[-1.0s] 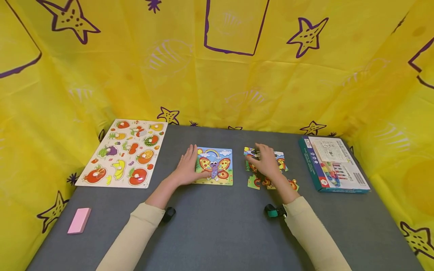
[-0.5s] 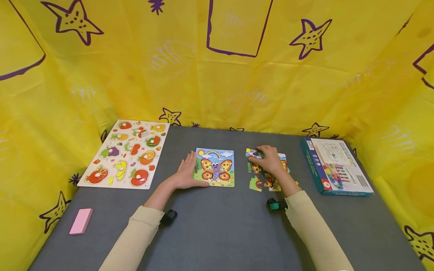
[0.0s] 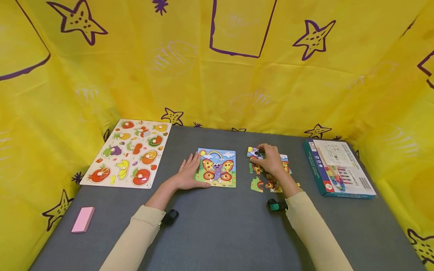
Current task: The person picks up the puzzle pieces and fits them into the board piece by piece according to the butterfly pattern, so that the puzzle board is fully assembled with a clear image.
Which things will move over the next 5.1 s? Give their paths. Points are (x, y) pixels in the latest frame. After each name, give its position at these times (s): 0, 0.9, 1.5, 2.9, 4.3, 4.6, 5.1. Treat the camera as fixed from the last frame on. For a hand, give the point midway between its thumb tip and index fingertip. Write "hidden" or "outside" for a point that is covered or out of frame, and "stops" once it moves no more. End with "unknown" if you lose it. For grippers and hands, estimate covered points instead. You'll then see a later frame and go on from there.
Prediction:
sun corner puzzle piece: (253, 152) (205, 154) stops
right hand: (253, 154) (209, 153) (205, 155) (206, 155) (261, 153) (266, 157) (266, 154)

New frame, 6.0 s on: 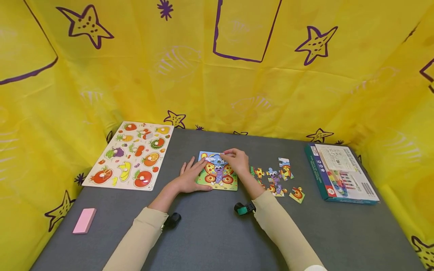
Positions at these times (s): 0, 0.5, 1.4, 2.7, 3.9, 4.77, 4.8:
cloud corner puzzle piece: (284, 162) (284, 162) (284, 162) (284, 162) (284, 163) (257, 152) (253, 152)
right hand: (220, 155) (219, 156) (219, 157) (217, 161) (283, 160) (260, 150) (256, 150)

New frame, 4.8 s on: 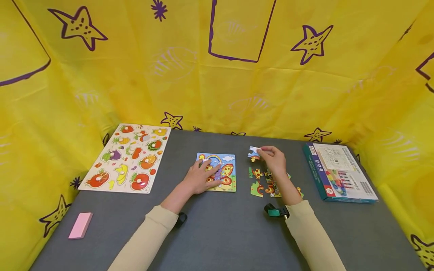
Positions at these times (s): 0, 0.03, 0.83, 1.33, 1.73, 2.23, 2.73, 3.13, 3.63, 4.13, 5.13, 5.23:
cloud corner puzzle piece: (255, 153) (251, 153) (228, 160) stops
right hand: (258, 150) (254, 150) (229, 158) (229, 159) (229, 159) (228, 158) (226, 162) (226, 162) (231, 161) (255, 173) stops

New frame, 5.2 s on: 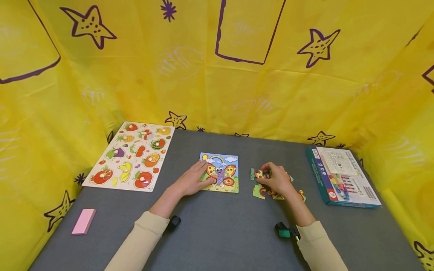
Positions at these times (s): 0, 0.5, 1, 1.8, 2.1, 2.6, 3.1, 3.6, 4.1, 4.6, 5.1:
yellow wing and greenery puzzle piece: (257, 175) (231, 169) (208, 170) stops
purple butterfly face puzzle piece: (274, 177) (274, 177) (274, 177) (274, 177) (274, 177) (274, 177) (274, 177) (274, 177) (275, 177) (275, 176) (257, 167)
right hand: (258, 176) (234, 166) (210, 169) (209, 169) (208, 170) (208, 172) (207, 173) (231, 171) (273, 179) (273, 179) (257, 164)

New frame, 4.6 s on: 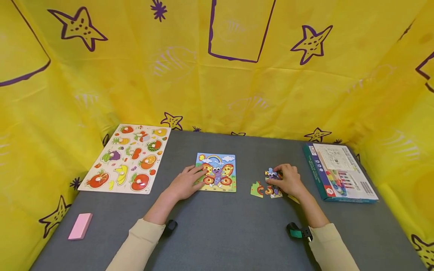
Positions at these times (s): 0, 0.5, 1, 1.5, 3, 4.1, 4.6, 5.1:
purple butterfly face puzzle piece: (272, 175) (254, 166) (216, 169) stops
yellow spotted wing puzzle piece: (284, 176) (284, 176) (284, 176) (284, 176) (284, 176) (281, 173) (228, 170) (228, 167)
left hand: (202, 179) (203, 178) (202, 178) (205, 179) (209, 178) stops
right hand: (270, 177) (254, 163) (219, 167) (214, 168) (212, 172) (279, 168) (226, 166) (227, 164)

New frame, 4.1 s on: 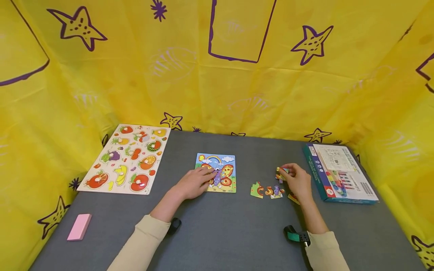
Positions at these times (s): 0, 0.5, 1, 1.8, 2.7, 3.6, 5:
yellow spotted wing puzzle piece: (281, 174) (228, 170) stops
right hand: (279, 169) (226, 167) (227, 165) (227, 166) (229, 170) (228, 170) (241, 176)

